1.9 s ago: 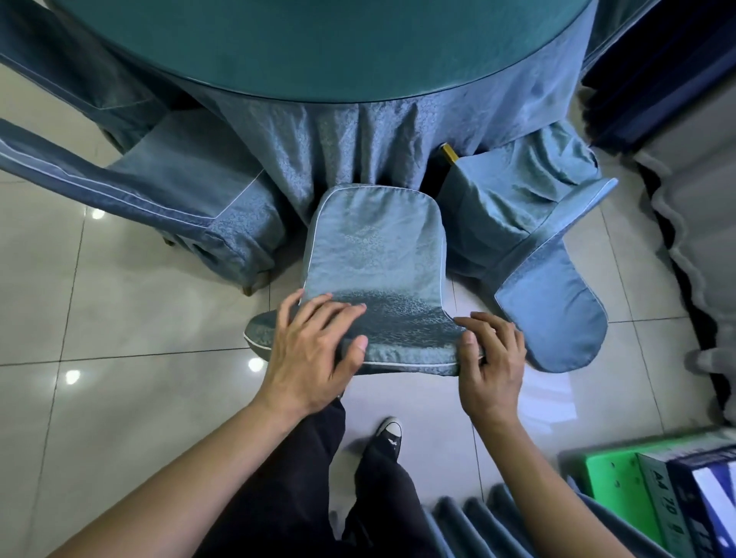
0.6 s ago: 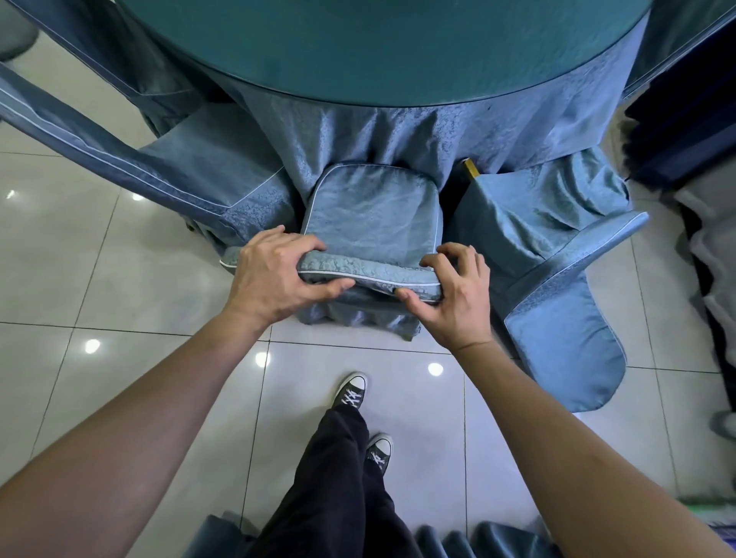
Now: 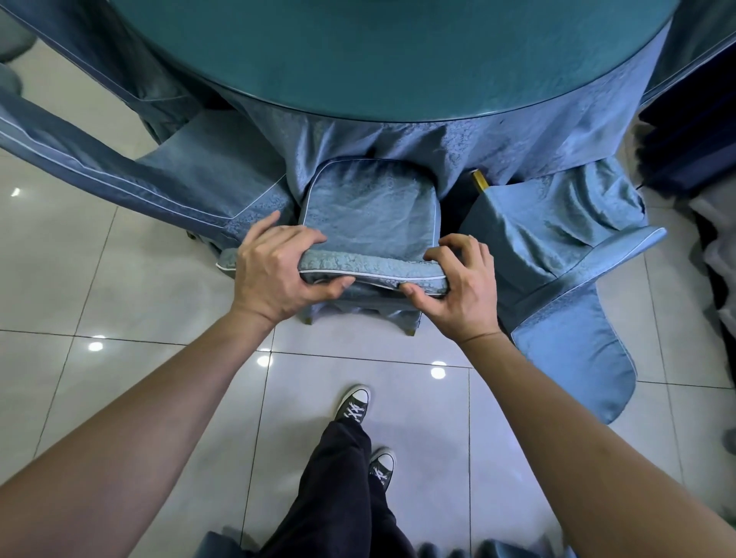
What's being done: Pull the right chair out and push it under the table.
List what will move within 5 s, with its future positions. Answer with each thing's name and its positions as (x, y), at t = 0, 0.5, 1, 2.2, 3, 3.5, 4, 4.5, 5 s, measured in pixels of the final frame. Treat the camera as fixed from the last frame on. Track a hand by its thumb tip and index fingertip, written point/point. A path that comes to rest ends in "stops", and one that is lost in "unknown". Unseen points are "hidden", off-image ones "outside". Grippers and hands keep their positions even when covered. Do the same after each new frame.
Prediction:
blue covered banquet chair: (366, 253) (374, 233) (372, 208) (371, 215) (376, 213) (369, 196) (381, 179) (374, 182) (374, 182)
left hand: (351, 271)/(319, 240) (373, 230)/(340, 210) (381, 190)/(348, 178) (305, 170)/(313, 165) (321, 156)/(331, 148) (312, 97)/(327, 115) (324, 65)/(334, 66) (305, 48)/(308, 37) (149, 17)/(161, 9)
right hand: (406, 274)/(431, 261) (428, 236)/(449, 226) (437, 195)/(454, 184) (414, 174)/(423, 175) (448, 150)/(444, 185) (434, 109)/(444, 143) (442, 76)/(450, 112) (416, 46)/(413, 58) (269, 29)/(279, 27)

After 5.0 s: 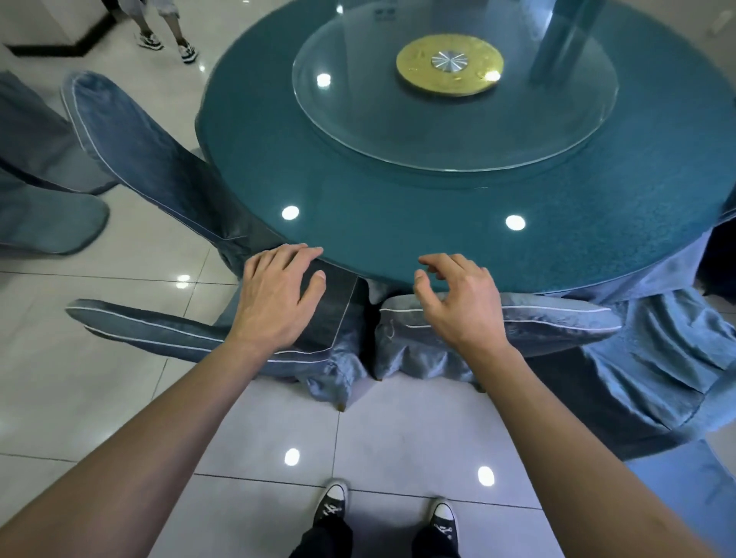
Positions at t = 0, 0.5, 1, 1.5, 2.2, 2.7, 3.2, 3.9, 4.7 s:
blue covered banquet chair: (282, 334) (282, 334) (282, 334) (270, 319) (269, 322) (279, 323) (272, 318) (275, 325) (280, 324)
left hand: (317, 272)/(318, 253) (189, 283)/(205, 271) (140, 324)/(157, 314) (149, 331)/(167, 318) (87, 294)/(116, 302) (103, 282)/(128, 292) (88, 271)/(118, 281) (84, 279)/(117, 293) (93, 283)/(125, 296)
right hand: (421, 273)/(423, 262) (292, 294)/(303, 283) (194, 371)/(213, 358) (178, 377)/(201, 354) (190, 354)/(205, 344) (187, 347)/(209, 340) (174, 343)/(193, 334) (173, 361)/(190, 351) (185, 358)/(205, 344)

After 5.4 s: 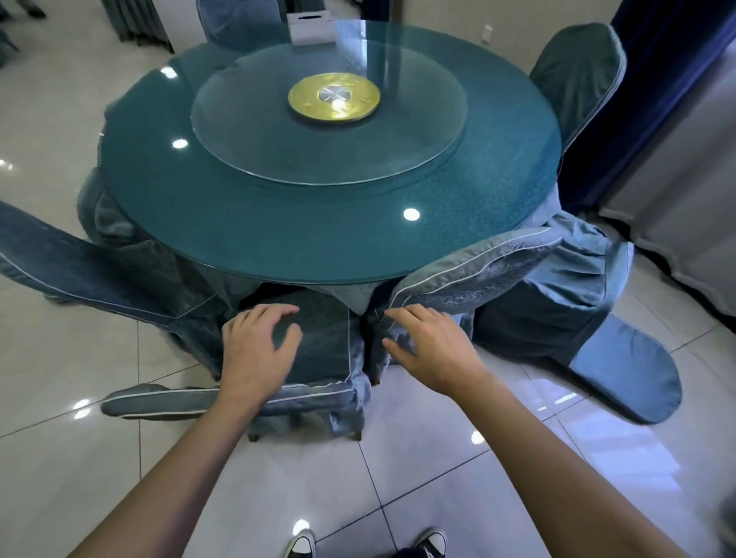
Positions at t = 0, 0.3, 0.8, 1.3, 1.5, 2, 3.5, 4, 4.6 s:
left hand: (293, 327)/(297, 312) (381, 323)/(374, 295) (497, 304)/(478, 273) (551, 288)/(531, 255) (570, 268)/(549, 239) (654, 234)/(631, 209) outside outside outside
right hand: (387, 339)/(388, 311) (464, 325)/(463, 293) (559, 307)/(558, 272) (611, 281)/(608, 251) (625, 259)/(622, 232) (704, 223)/(700, 198) outside outside outside

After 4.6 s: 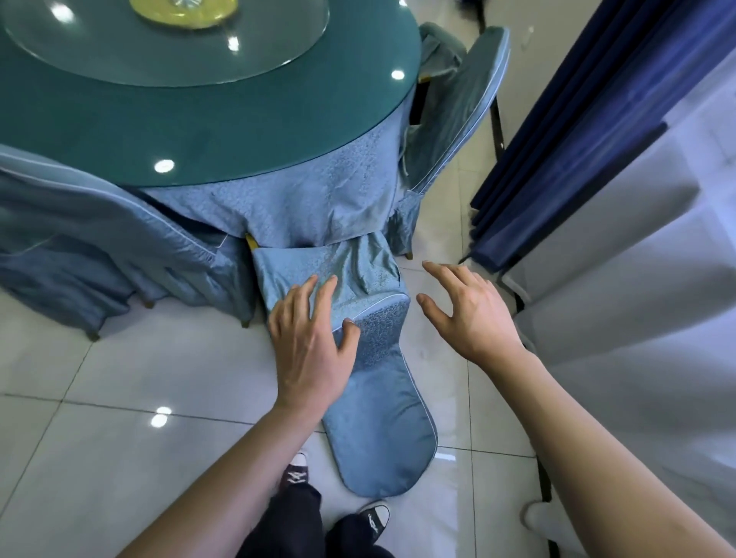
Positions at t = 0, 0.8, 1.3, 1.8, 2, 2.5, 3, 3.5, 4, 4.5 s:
blue covered banquet chair: (362, 339) (362, 339) (362, 339) (362, 339) (362, 339) (362, 339) (362, 339) (362, 339) (359, 367) (370, 384)
left hand: (343, 322)/(329, 283) (350, 364)/(330, 330) (392, 415)/(368, 390) (380, 432)/(362, 409) (368, 441)/(350, 420) (363, 438)/(348, 421) (364, 455)/(348, 439) (371, 455)/(345, 435) (369, 458)/(343, 436) (384, 481)/(355, 457)
right hand: (424, 296)/(429, 265) (413, 315)/(411, 286) (447, 353)/(438, 327) (429, 385)/(428, 358) (422, 397)/(423, 371) (409, 406)/(409, 384) (406, 423)/(405, 402) (404, 425)/(418, 395) (404, 426)/(414, 397) (421, 429)/(434, 411)

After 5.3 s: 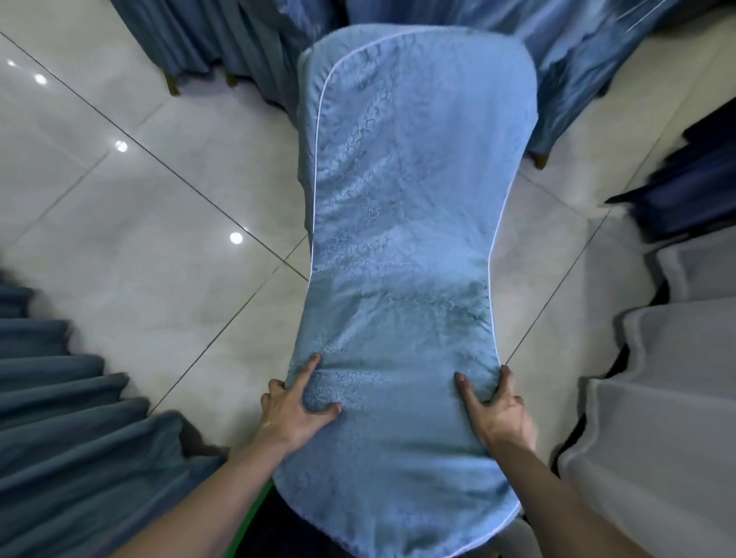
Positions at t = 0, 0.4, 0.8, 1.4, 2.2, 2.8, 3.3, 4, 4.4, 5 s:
blue covered banquet chair: (405, 259) (407, 276) (415, 258) (431, 159) (435, 122) (425, 79) (438, 11) outside outside outside
left hand: (344, 405)/(315, 352) (340, 441)/(304, 379) (328, 362)/(319, 328) (603, 238)/(493, 108) (437, 26)/outside outside outside outside outside outside
right hand: (462, 376)/(501, 369) (503, 401)/(546, 400) (557, 333)/(583, 320) (684, 166)/(569, 120) (573, 54)/(579, 9) (601, 27)/outside outside outside outside outside

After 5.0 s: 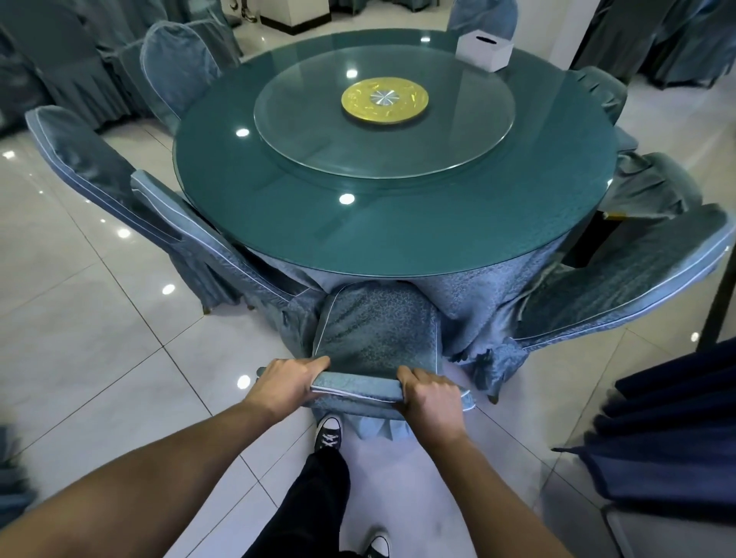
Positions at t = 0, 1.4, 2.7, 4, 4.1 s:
blue covered banquet chair: (374, 362) (342, 345) (366, 358) (451, 384) (451, 384)
left hand: (324, 386)/(318, 370) (312, 372)/(312, 332) (304, 355)/(310, 350) (493, 365)/(478, 344) (516, 358)/(500, 336)
right hand: (394, 424)/(405, 395) (435, 359)/(455, 367) (425, 369)/(426, 362) (592, 358)/(588, 317) (610, 353)/(607, 313)

